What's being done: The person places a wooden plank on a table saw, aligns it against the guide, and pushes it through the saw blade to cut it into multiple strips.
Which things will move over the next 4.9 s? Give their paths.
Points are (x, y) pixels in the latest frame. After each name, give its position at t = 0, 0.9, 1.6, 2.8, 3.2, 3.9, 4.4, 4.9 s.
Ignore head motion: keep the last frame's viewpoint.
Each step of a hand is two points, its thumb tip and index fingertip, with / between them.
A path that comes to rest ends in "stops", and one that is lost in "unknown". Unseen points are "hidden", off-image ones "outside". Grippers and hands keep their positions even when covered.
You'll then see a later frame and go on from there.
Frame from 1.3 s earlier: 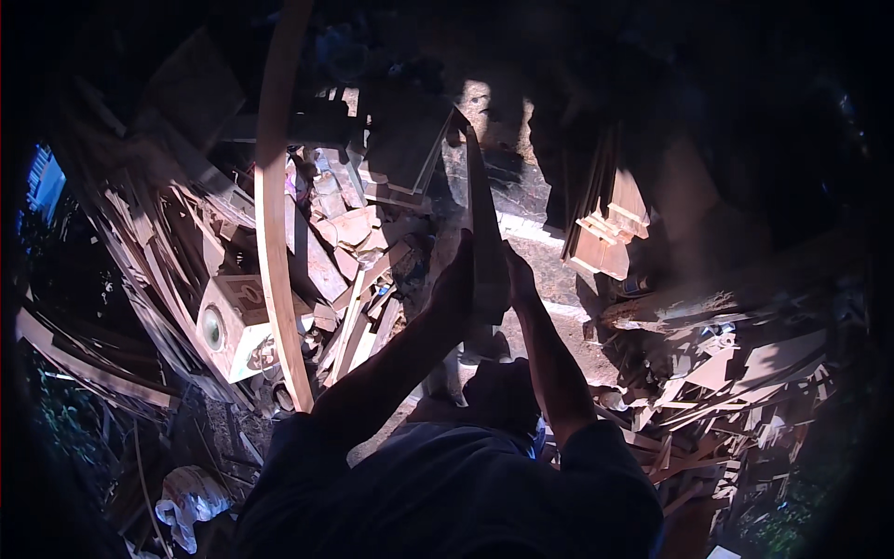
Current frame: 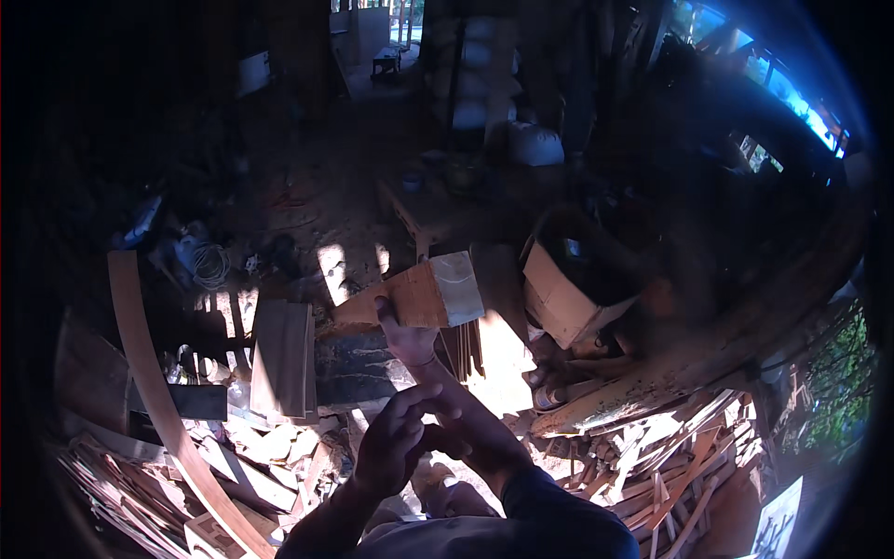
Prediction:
long thick wooden plank: (412, 296) (294, 91) (327, 64) (397, 54) (412, 51) (470, 24) (516, 45) (557, 96)
left hand: (409, 420)/(437, 392) (283, 318)/(274, 305) (291, 201)/(285, 207) (262, 163)/(261, 169) (308, 152)/(306, 158) (376, 114)/(372, 116) (434, 97)/(432, 100) (457, 99)/(453, 101)
right hand: (373, 301)/(393, 279) (274, 107)/(296, 86) (316, 69)/(321, 65) (387, 59)/(401, 50) (398, 57)/(412, 49) (475, 16)/(482, 16) (518, 43)/(524, 40) (543, 104)/(556, 105)

